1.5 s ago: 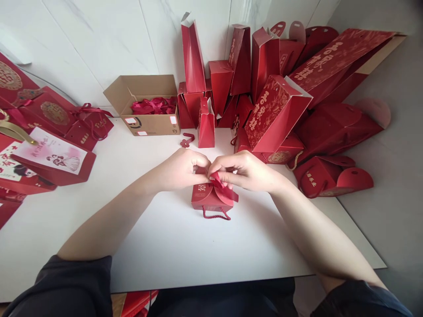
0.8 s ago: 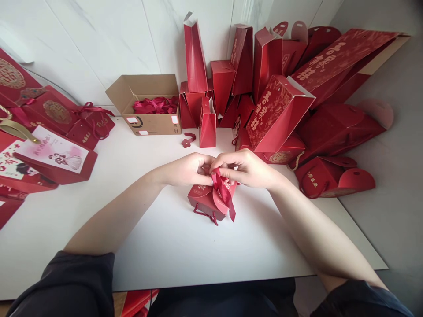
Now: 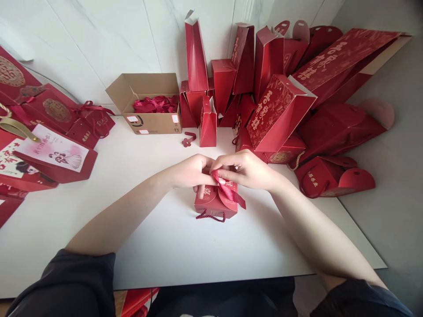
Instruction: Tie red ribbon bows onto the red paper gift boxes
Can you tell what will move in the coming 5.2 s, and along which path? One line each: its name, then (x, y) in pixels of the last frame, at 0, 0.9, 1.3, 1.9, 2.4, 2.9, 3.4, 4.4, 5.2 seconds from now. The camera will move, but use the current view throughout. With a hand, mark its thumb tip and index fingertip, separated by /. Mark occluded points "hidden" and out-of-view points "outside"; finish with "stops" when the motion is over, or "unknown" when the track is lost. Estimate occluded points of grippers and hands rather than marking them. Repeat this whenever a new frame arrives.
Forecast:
red satin ribbon: (222, 183) (225, 178) (197, 176) (213, 173) (216, 179) (216, 181) (216, 181) (221, 178) (222, 180)
left hand: (223, 185)/(221, 184) (213, 184)/(223, 189) (220, 186)/(220, 188) (225, 184)/(223, 184) (222, 187)/(220, 190) (223, 188)/(219, 190) (224, 188)/(221, 190) (226, 171)/(223, 190) (219, 191)/(226, 189)
right hand: (217, 174)/(216, 179) (248, 153)/(246, 154) (213, 180)/(194, 169) (226, 206)/(221, 201) (229, 216)/(216, 201) (228, 215)/(215, 201) (228, 216)/(215, 201) (231, 177)/(231, 181) (233, 177)/(234, 181)

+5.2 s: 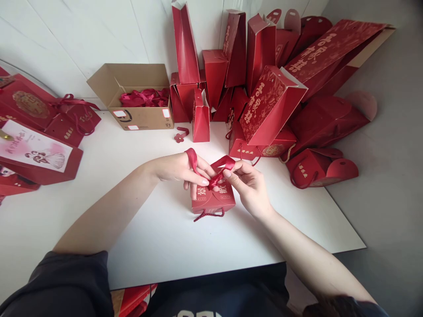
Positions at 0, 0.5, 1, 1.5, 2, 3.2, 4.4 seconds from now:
red satin ribbon: (215, 175) (214, 175) (210, 173) (208, 176) (212, 179) (216, 190) (220, 183)
left hand: (212, 186)/(219, 184) (218, 170)/(218, 186) (212, 188)/(218, 190) (218, 178)/(220, 187) (220, 176)/(219, 187) (214, 185)/(222, 185) (216, 176)/(217, 178)
right hand: (226, 172)/(227, 176) (228, 173)/(229, 176) (211, 165)/(211, 169) (209, 159)/(211, 165) (227, 174)/(226, 169) (224, 175)/(219, 174) (234, 177)/(230, 177)

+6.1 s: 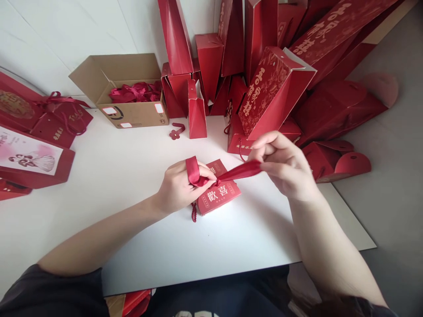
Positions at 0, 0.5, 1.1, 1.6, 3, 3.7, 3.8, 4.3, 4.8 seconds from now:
red satin ribbon: (218, 180) (218, 180) (218, 181) (217, 180) (213, 182) stops
left hand: (211, 178)/(214, 182) (212, 179)/(213, 182) (213, 179)/(215, 181) (194, 191)/(196, 191) (190, 192)/(175, 196) (183, 199)/(167, 196) (184, 199)/(169, 197) (204, 183)/(186, 190) (205, 186)/(183, 191)
right hand: (259, 164)/(255, 150) (250, 176)/(265, 186) (224, 176)/(234, 185) (224, 179)/(234, 184) (226, 174)/(240, 185) (231, 173)/(247, 182) (232, 172)/(247, 182) (227, 174)/(235, 183) (224, 176)/(235, 185)

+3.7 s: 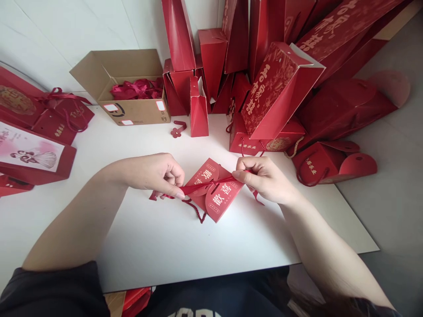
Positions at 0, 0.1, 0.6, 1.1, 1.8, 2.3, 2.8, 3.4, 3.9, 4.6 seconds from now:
red satin ribbon: (213, 183) (212, 183) (213, 181) (212, 181) (210, 183) (204, 189) (210, 190) (210, 185) (210, 182) (208, 187)
left hand: (184, 197)/(168, 195) (185, 198)/(170, 195) (206, 183)/(187, 189) (206, 186)/(184, 190) (205, 209)/(197, 183) (216, 215)/(197, 194) (206, 212)/(193, 199) (193, 182)/(184, 189) (188, 179)/(183, 185) (199, 196)/(181, 206)
right hand: (233, 172)/(249, 182) (234, 171)/(249, 182) (229, 173)/(237, 182) (227, 175)/(237, 184) (217, 217)/(222, 183) (216, 204)/(213, 187) (222, 196)/(221, 188) (222, 183)/(228, 183) (223, 178)/(228, 181) (222, 183)/(233, 191)

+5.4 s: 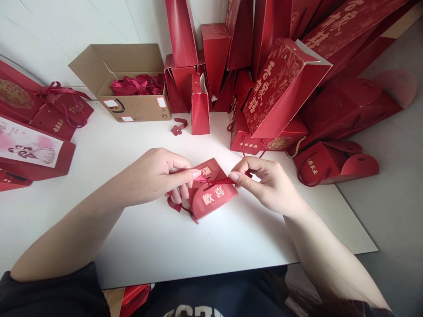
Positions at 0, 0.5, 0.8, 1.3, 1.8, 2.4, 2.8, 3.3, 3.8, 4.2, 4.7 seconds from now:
small red gift box with cord handle: (211, 188) (210, 187) (210, 187) (210, 188) (210, 187) (212, 188) (211, 184) (208, 195) (204, 192) (203, 181) (206, 182)
red satin ribbon: (210, 183) (210, 183) (210, 181) (210, 183) (210, 183) (210, 181) (209, 176) (204, 183) (199, 181) (201, 171) (207, 170)
left hand: (197, 175)/(185, 191) (203, 180)/(183, 191) (202, 181)/(182, 191) (199, 186)/(181, 192) (200, 182)/(181, 187) (188, 188)/(181, 193) (182, 179)/(176, 182) (196, 190)/(189, 199) (203, 177)/(200, 182) (204, 166)/(204, 169) (205, 172)/(209, 164)
right hand: (230, 176)/(239, 184) (224, 180)/(237, 193) (224, 178)/(236, 186) (228, 180)/(240, 186) (226, 181)/(239, 187) (235, 178)/(244, 186) (232, 176)/(245, 183) (226, 174)/(236, 184) (225, 175)/(232, 185) (226, 165)/(233, 177) (227, 168)/(230, 179)

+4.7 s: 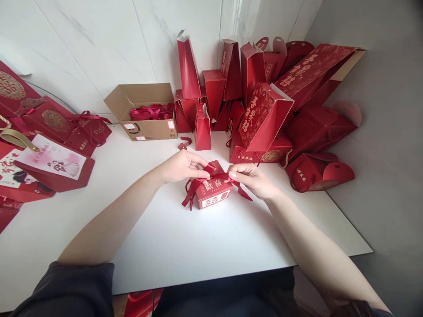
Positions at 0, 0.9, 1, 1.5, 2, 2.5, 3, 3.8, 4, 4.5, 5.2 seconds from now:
left hand: (211, 178)/(214, 172) (211, 182)/(215, 176) (212, 180)/(213, 177) (216, 176)/(217, 174) (214, 181)/(214, 172) (202, 182)/(205, 173) (202, 173)/(190, 180) (194, 190)/(190, 192) (201, 186)/(200, 189) (211, 176)/(208, 182) (208, 177)/(211, 172)
right hand: (229, 173)/(231, 183) (217, 176)/(205, 177) (216, 177)/(204, 177) (223, 178)/(224, 177) (215, 172)/(223, 176) (236, 169)/(235, 173) (225, 174)/(236, 179) (223, 171)/(236, 174) (222, 171)/(235, 174) (218, 172)/(230, 175) (218, 171)/(208, 173)

